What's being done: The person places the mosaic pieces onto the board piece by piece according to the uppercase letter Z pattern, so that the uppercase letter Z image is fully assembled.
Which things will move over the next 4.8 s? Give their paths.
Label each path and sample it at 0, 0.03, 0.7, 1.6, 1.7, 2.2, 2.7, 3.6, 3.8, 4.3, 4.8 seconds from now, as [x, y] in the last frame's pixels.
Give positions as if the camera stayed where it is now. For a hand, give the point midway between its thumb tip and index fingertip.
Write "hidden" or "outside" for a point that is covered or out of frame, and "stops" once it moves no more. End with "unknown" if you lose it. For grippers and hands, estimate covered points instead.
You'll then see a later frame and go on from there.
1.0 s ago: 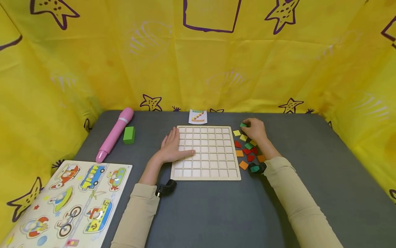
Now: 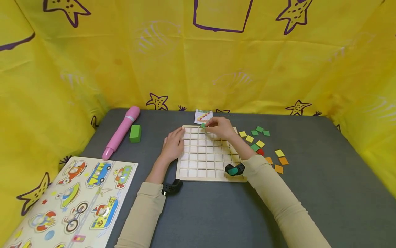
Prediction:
green square tile: [204, 125] [201, 126] [192, 130] stops
green square tile: [255, 133] [255, 133] [255, 133] [254, 132] [254, 132] [254, 131] [223, 128] [200, 130] stops
right hand: [204, 128] [202, 129] [191, 131] [239, 126] [248, 129] [253, 132] [222, 131] [198, 131] [201, 128] [246, 126] [260, 130]

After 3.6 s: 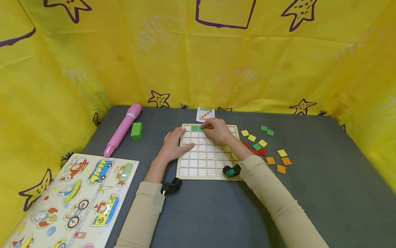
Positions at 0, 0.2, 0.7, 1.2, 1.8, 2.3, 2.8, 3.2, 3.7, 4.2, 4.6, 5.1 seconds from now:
green square tile: [264, 128] [264, 128] [263, 128] [263, 128] [243, 124] [211, 128] stops
green square tile: [257, 147] [257, 147] [257, 147] [257, 147] [257, 147] [257, 147] [257, 147] [257, 146] [257, 146] [255, 143] [230, 131] [217, 128]
right hand: [200, 129] [203, 126] [248, 125] [263, 129] [244, 126] [212, 130] [211, 127] [226, 131] [255, 147] [255, 143] [231, 134] [217, 129]

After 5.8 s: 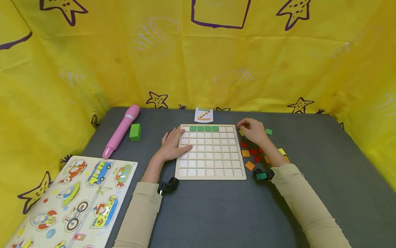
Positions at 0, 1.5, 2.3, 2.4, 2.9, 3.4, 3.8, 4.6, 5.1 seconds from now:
green square tile: [269, 132] [234, 127] [223, 128] stops
red quarter-circle tile: [244, 144] [244, 144] [244, 144] [244, 144] [244, 144] [245, 142] [229, 137] [222, 135] [223, 134]
right hand: [238, 127] [232, 127] [231, 124] [234, 127] [242, 145] [242, 143] [227, 138] [221, 134] [240, 132]

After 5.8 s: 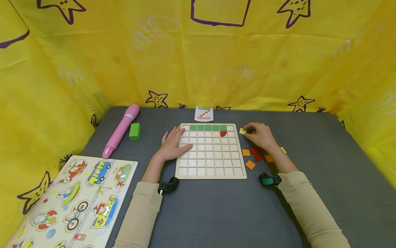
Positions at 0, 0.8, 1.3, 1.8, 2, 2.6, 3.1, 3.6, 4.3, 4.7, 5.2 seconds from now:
yellow square tile: [243, 131] [220, 132] [215, 133] stops
red quarter-circle tile: [254, 151] hidden hidden hidden hidden [254, 149] [254, 147] [252, 146] [222, 140] [218, 140] [216, 140]
right hand: [243, 132] [221, 136] [216, 136] [234, 136] [243, 141] [251, 150] [254, 146] [250, 147] [220, 142] [215, 140] [215, 139]

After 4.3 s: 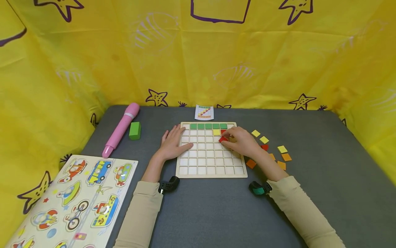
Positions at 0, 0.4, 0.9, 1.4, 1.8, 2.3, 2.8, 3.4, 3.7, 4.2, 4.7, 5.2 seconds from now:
yellow square tile: [256, 133] [256, 133] [256, 133] [255, 133] [255, 133] [253, 134] [240, 134] [212, 138] [209, 139] stops
right hand: [220, 141] [216, 139] [216, 138] [235, 136] [253, 135] [253, 135] [239, 135] [211, 139] [208, 139] [220, 139] [249, 149] [259, 158]

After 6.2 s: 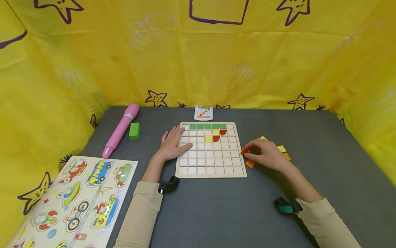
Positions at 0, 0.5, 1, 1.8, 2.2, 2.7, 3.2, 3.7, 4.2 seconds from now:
red quarter-circle tile: [245, 151] [221, 148] [209, 145] stops
yellow square tile: [263, 138] [263, 138] [263, 138] [263, 138] [263, 139] [263, 140] [253, 140] [237, 140] [211, 143]
right hand: [243, 153] [219, 150] [208, 146] [212, 144] [235, 142] [260, 140] [251, 140] [235, 141] [209, 145]

